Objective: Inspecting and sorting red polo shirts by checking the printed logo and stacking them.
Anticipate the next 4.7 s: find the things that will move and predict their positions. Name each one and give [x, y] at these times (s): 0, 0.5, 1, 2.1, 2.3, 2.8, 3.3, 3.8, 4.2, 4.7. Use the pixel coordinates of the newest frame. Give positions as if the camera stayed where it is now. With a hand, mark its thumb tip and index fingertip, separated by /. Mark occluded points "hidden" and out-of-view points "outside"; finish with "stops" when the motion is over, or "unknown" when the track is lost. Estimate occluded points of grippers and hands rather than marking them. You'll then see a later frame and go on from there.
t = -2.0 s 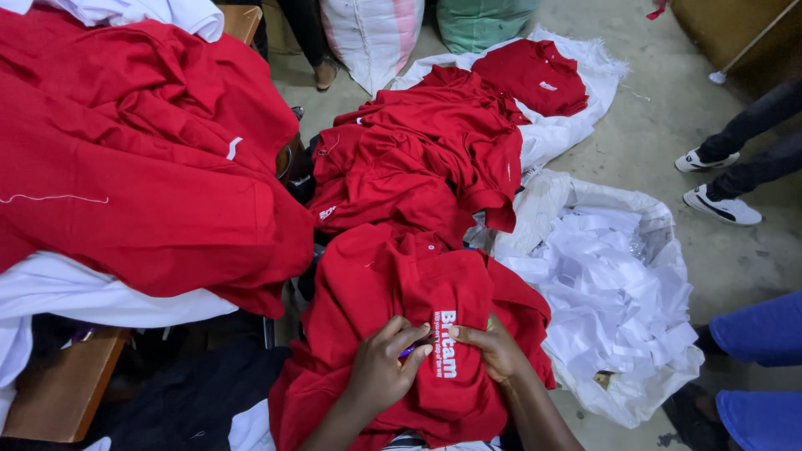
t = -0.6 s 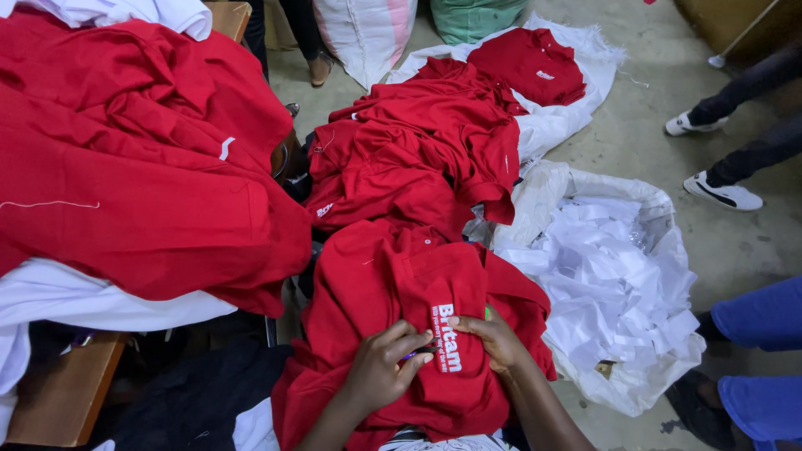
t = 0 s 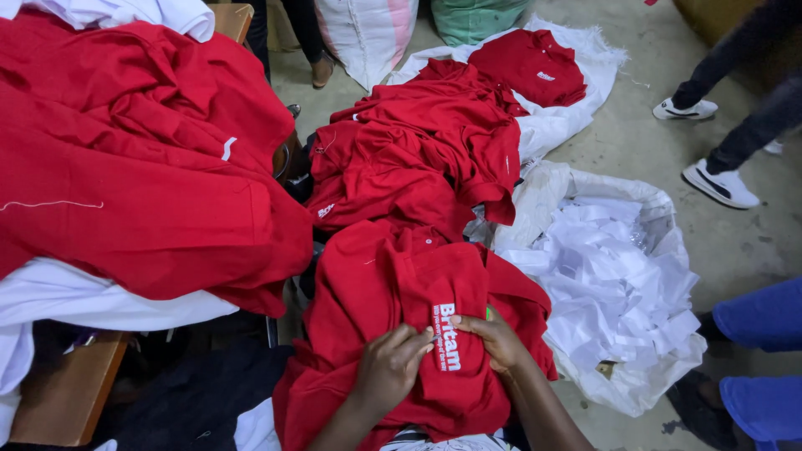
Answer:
purple thread snips: [419, 347] [423, 366] [423, 363] [425, 358] [424, 359] [423, 363] [427, 359] [429, 351] [428, 355] [421, 360]
left hand: [429, 346]/[431, 331] [436, 367]/[433, 345] [437, 365]/[436, 346] [437, 359]/[439, 344] [439, 357]/[440, 342] [439, 360]/[438, 343] [442, 357]/[440, 343] [433, 353]/[434, 336] stops
right hand: [453, 320]/[447, 309] [465, 301]/[458, 302] [463, 301]/[453, 302] [463, 300]/[451, 304] [462, 300]/[451, 306] [463, 300]/[451, 308] [461, 303]/[452, 306] [453, 341]/[451, 316] stops

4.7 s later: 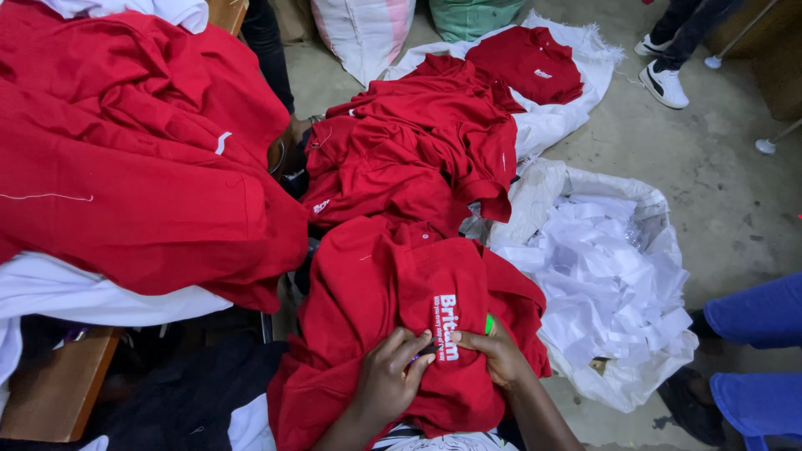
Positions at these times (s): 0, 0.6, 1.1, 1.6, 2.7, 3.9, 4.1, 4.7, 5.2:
purple thread snips: [419, 357] [420, 351] [415, 358] [424, 368] [416, 372] [438, 377] [390, 296] [435, 321] [439, 324]
green lighter: [489, 324] [490, 325] [490, 326] [487, 324] [487, 324] [483, 310] [486, 307] [481, 315] [483, 315]
left hand: [432, 354]/[430, 332] [431, 352]/[432, 336] [433, 352]/[432, 337] [434, 373]/[435, 353] [436, 370]/[434, 351] [442, 375]/[461, 369] [390, 298]/[388, 270] [438, 336]/[429, 304] [436, 337]/[433, 304]
right hand: [452, 336]/[446, 314] [451, 338]/[446, 314] [453, 337]/[448, 316] [455, 330]/[450, 313] [456, 328]/[451, 312] [465, 305]/[461, 301] [464, 294]/[454, 291] [457, 300]/[449, 302] [457, 301]/[449, 302]

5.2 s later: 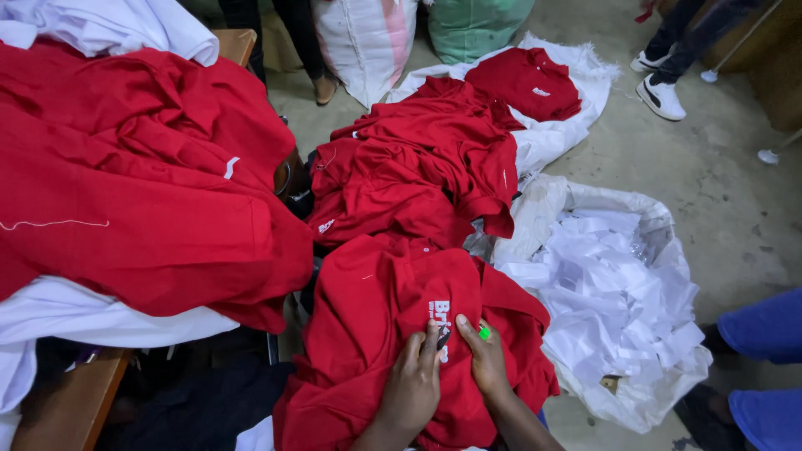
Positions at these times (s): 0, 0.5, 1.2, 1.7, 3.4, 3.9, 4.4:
red polo shirt: [414, 326] [412, 326] [413, 328] [412, 328] [414, 336] [407, 340] [396, 347]
purple thread snips: [440, 342] [433, 336] [439, 344] [437, 345] hidden [14, 427] [11, 442]
green lighter: [484, 332] [482, 334] [482, 336] [481, 336] [486, 338] [492, 347] [502, 360]
left hand: [437, 355]/[434, 322] [438, 350]/[428, 319] [440, 358]/[431, 326] [442, 355]/[430, 326] [390, 333]/[378, 305] [40, 430]/[29, 410] [214, 351]/[207, 348]
right hand: [458, 318]/[449, 319] [454, 320]/[449, 325] [455, 322]/[452, 332] [453, 323]/[450, 329] [467, 352]/[456, 337] unknown

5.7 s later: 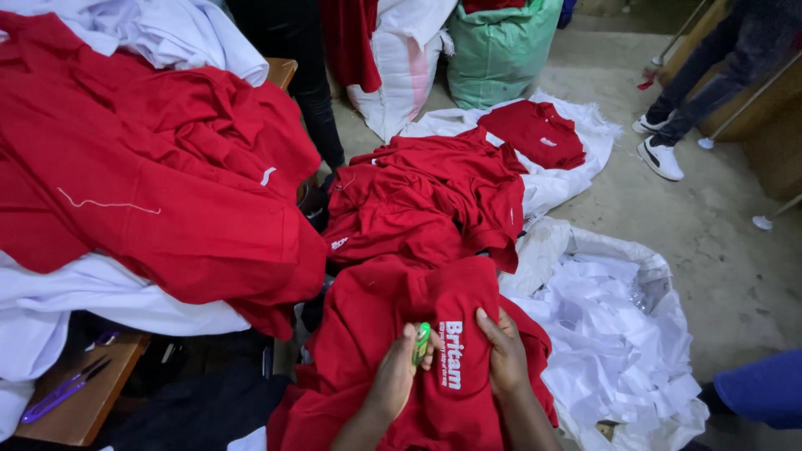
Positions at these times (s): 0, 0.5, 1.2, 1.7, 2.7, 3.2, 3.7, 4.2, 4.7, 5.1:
red polo shirt: [432, 351] [417, 354] [414, 353] [414, 357] [418, 352] [415, 349] [437, 359] [412, 335] [420, 329] [420, 329]
purple thread snips: [63, 392] [63, 392] [63, 392] [63, 392] [63, 392] [63, 392] [63, 392] [63, 392] [79, 387] [92, 383]
green lighter: [421, 342] [419, 304] [402, 350] [404, 345] [414, 353] [404, 335] [396, 318] [157, 337] [94, 352] [94, 352]
left hand: [406, 327]/[437, 346] [416, 309]/[429, 301] [398, 329]/[395, 365] [399, 324]/[405, 355] [412, 337]/[407, 366] [430, 360]/[416, 386] [414, 330]/[412, 308] [179, 354]/[145, 333] [78, 372]/[68, 362] [130, 381]/[117, 378]
right hand: [478, 311]/[470, 304] [457, 321]/[447, 314] [443, 331]/[441, 345] [446, 331]/[438, 337] [464, 315]/[455, 309] [471, 313]/[461, 311] [530, 361]/[530, 347] [440, 369]/[436, 352] [445, 345]/[452, 333] [450, 341]/[453, 330]

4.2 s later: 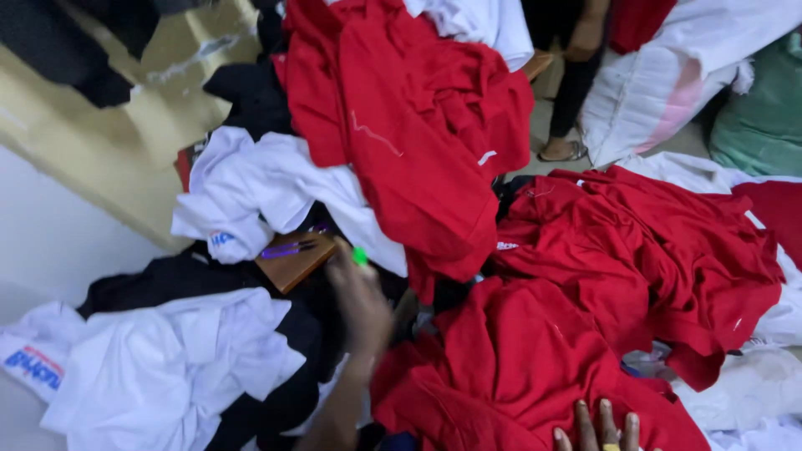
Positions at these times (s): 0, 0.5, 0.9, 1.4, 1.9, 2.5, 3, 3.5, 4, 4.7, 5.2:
purple thread snips: [287, 249] [296, 257] [304, 262] [519, 356] [528, 348] [539, 336] [535, 361] [530, 387] [573, 436] [602, 430] [606, 434]
green lighter: [357, 256] [309, 241] stops
red polo shirt: [652, 257] [652, 257] [652, 257] [652, 257] [656, 266] [612, 280] [579, 344] [569, 382] [562, 380] [585, 372] [581, 374]
left hand: [366, 277]/[352, 248] [296, 248]/[294, 238] [322, 274]/[317, 268] [524, 354]/[526, 338] unknown
right hand: [562, 435]/[569, 417] [575, 415]/[588, 407] [589, 416]/[598, 408] [593, 388]/[606, 370] [715, 305]/[707, 314] [566, 417]/[591, 443] [628, 366]/[593, 364] outside/[573, 421] [644, 425]/[626, 408] [624, 445]/[613, 426] outside/[609, 436]

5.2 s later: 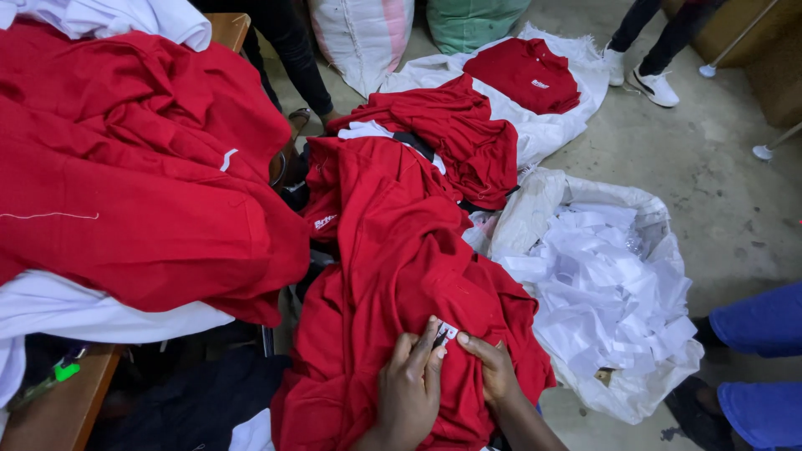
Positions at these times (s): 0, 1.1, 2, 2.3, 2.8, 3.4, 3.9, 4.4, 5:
purple thread snips: [436, 342] [431, 342] [427, 340] [422, 349] [417, 330] [413, 303] [419, 308] [424, 308] [409, 325]
left hand: [440, 351]/[434, 318] [435, 346]/[433, 320] [429, 344]/[428, 317] [430, 355]/[428, 326] [419, 337]/[426, 316] [423, 313]/[432, 293] [426, 315]/[432, 297] [425, 311]/[430, 297] [418, 335]/[424, 315]
right hand: [459, 339]/[452, 329] [457, 340]/[449, 333] [458, 335]/[449, 324] [470, 321]/[456, 313] [464, 314]/[457, 308] [465, 311]/[448, 305] stops

